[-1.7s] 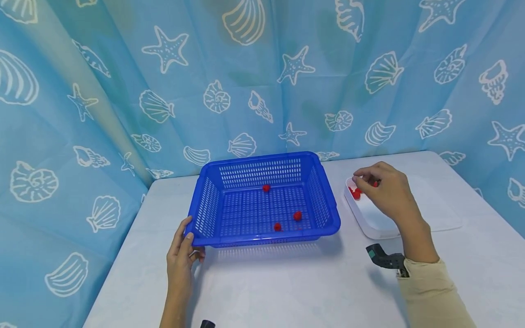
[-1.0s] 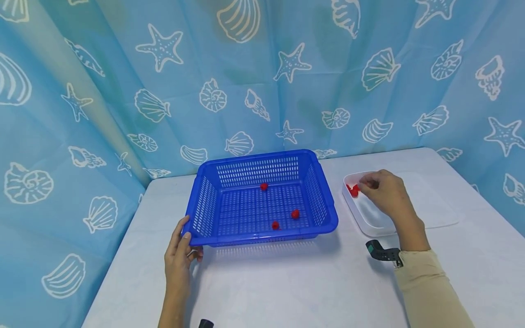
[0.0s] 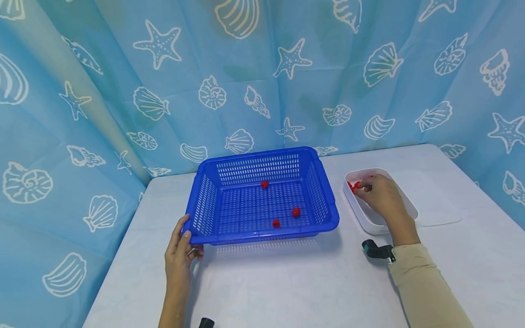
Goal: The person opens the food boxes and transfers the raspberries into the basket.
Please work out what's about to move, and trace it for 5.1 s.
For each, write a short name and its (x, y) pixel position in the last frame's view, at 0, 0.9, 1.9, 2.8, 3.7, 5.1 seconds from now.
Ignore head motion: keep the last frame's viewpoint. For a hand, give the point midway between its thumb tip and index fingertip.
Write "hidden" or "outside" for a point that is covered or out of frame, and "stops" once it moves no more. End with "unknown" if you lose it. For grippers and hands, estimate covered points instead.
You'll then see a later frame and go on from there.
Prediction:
red raspberry: (357, 187) (357, 187) (351, 175) (332, 178) (290, 181) (290, 181)
right hand: (358, 189) (359, 190) (359, 178) (339, 181) (324, 186) (359, 180)

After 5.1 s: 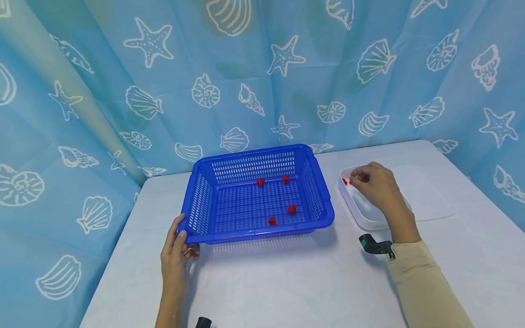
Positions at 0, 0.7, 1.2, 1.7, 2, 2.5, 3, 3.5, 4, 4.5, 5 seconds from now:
red raspberry: (345, 181) (345, 181) (351, 182) (350, 182) (350, 180) (345, 171) (330, 172) (314, 184) hidden hidden hidden
right hand: (354, 177) (348, 181) (349, 184) (351, 183) (352, 181) (350, 173) (334, 174) (320, 180) (337, 173) (352, 170) (355, 172)

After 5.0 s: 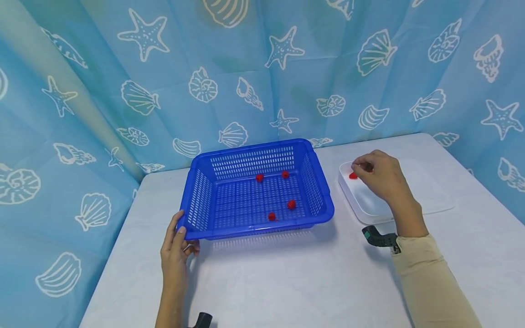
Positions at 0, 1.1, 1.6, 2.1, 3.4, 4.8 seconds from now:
red raspberry: (353, 176) (352, 175) (353, 176) (355, 175) (343, 163) (323, 171)
right hand: (355, 166) (354, 174) (355, 178) (356, 176) (348, 167) (328, 174)

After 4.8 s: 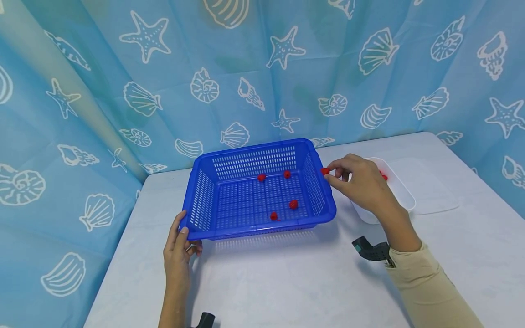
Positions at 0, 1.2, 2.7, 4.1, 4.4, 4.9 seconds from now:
red raspberry: (325, 170) (284, 217) stops
right hand: (330, 174) (320, 181) (353, 166) (362, 167) (364, 167) (370, 166)

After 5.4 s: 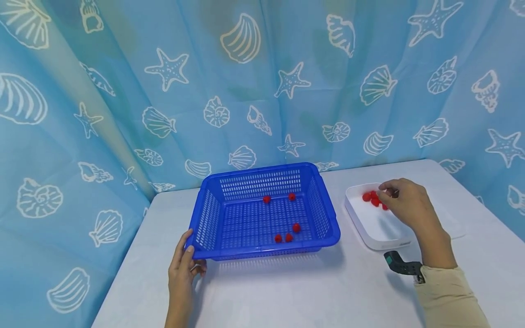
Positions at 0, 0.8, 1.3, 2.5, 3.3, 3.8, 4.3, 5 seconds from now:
red raspberry: hidden hidden hidden hidden (373, 195) (367, 191) (361, 191) (349, 193)
right hand: (379, 191) (387, 201) (384, 210) (377, 215) (374, 197) (369, 192) (363, 190) (350, 193)

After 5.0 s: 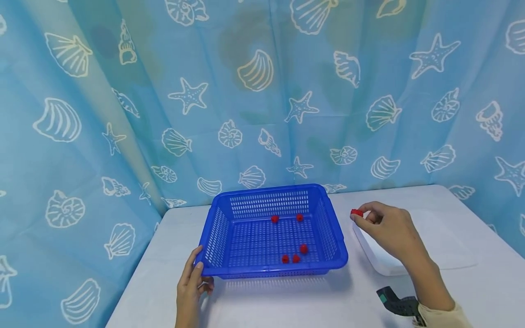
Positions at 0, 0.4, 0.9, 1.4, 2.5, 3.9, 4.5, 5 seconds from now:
red raspberry: (357, 213) (348, 216) (340, 217) (320, 258) stops
red raspberry: hidden hidden hidden hidden (384, 222) (368, 232) (369, 231) (368, 225)
right hand: (357, 213) (347, 214) (338, 217) (339, 216) (381, 223) (368, 235) (366, 235) (370, 228)

